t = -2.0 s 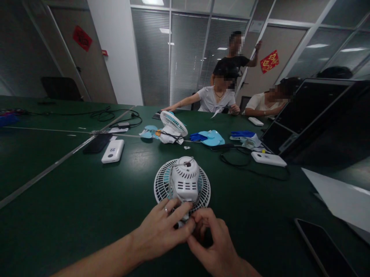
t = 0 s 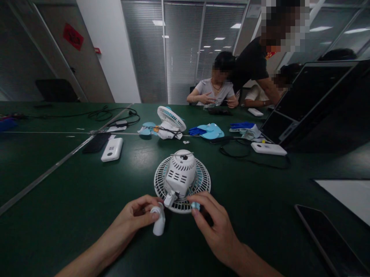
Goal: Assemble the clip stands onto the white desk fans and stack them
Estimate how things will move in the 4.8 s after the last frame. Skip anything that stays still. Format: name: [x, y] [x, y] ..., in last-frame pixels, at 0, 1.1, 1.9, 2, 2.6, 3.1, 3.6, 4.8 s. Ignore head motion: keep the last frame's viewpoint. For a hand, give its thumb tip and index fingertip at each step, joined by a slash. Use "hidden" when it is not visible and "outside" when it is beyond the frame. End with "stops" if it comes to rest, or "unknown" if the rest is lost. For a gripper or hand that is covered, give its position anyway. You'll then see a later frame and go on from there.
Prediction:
white forked stand bracket: [158, 220] [148, 211] [160, 217] [160, 218] [170, 224] [171, 215] [168, 210] [168, 211]
light blue knob screw: [195, 206] [194, 205] [194, 202] [193, 203] [192, 205] [194, 208] [189, 210] [181, 205]
left hand: [160, 213]/[159, 210] [152, 209]/[153, 198] [161, 223]/[166, 207] [162, 224]/[166, 207] [168, 243]/[169, 205] [171, 233]/[172, 203] [168, 225]/[170, 202] [167, 224]/[171, 204]
right hand: [195, 210]/[186, 202] [194, 209]/[185, 202] [192, 206]/[185, 199] [191, 206]/[185, 199] [188, 209]/[183, 201] [192, 213]/[186, 204] [187, 215]/[181, 207] [182, 210]/[178, 207]

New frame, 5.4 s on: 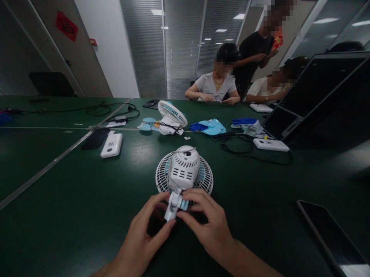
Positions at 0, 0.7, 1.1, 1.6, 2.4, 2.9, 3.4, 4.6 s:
left hand: [170, 219]/[171, 197] [173, 225]/[175, 196] stops
right hand: [183, 213]/[181, 202] [191, 206]/[188, 211] [191, 202]/[189, 213] [189, 207]/[188, 206] [193, 210]/[189, 216] [196, 205]/[185, 200] [196, 214]/[184, 202] [188, 209]/[187, 201]

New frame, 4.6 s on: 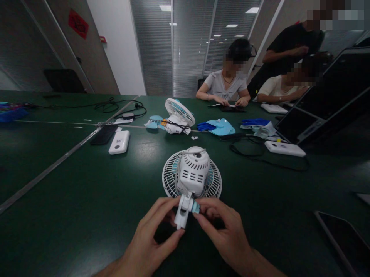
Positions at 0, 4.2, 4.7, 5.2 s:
right hand: [197, 213]/[195, 205] [200, 211]/[197, 233] [200, 212]/[197, 236] [194, 227]/[188, 228]

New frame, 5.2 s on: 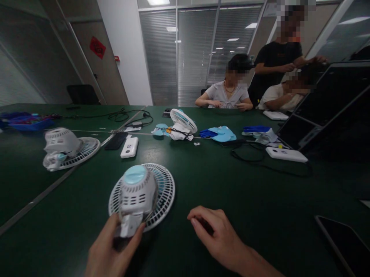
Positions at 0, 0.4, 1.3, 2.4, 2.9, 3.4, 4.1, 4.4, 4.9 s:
white desk fan head with light blue motor cap: [141, 196] [190, 175] stops
white forked stand bracket: [120, 230] [174, 206] [178, 239] [196, 219] [198, 212] [189, 209] [181, 207] [183, 207] [188, 207]
white knob screw: hidden hidden [173, 217] hidden hidden hidden [196, 200] stops
left hand: [142, 225]/[132, 218] [187, 202]/[185, 203] [169, 244]/[179, 231] [205, 242]/[194, 229] [206, 226]/[197, 218] [194, 219]/[192, 197] [188, 220]/[176, 196] [184, 220]/[180, 197] [188, 223]/[185, 198]
right hand: [194, 220]/[189, 222] [195, 224]/[189, 217] [196, 223]/[190, 224] [187, 238]/[186, 238] [183, 240]/[179, 235] [188, 261]/[193, 258] [196, 203]/[196, 200] [200, 206]/[193, 196] [199, 206]/[192, 195]

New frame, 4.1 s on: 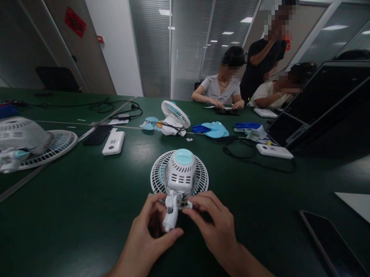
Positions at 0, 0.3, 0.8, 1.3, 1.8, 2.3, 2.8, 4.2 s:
white forked stand bracket: [171, 212] [174, 213] [179, 213] stops
left hand: [179, 228]/[166, 200] [174, 228]/[171, 201] [179, 232]/[175, 203] stops
right hand: [188, 208]/[188, 204] [193, 211]/[185, 201] [191, 211]/[184, 199] [195, 212]/[185, 197] [193, 203]/[194, 216] [187, 198]/[191, 216] [189, 201]/[192, 215] [191, 209]/[187, 201]

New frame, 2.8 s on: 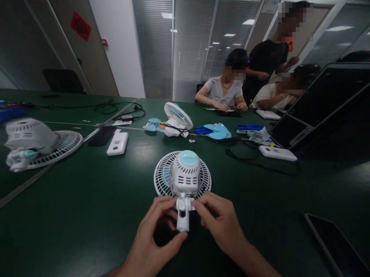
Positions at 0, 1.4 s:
right hand: [193, 202]/[196, 216] [195, 210]/[191, 202]

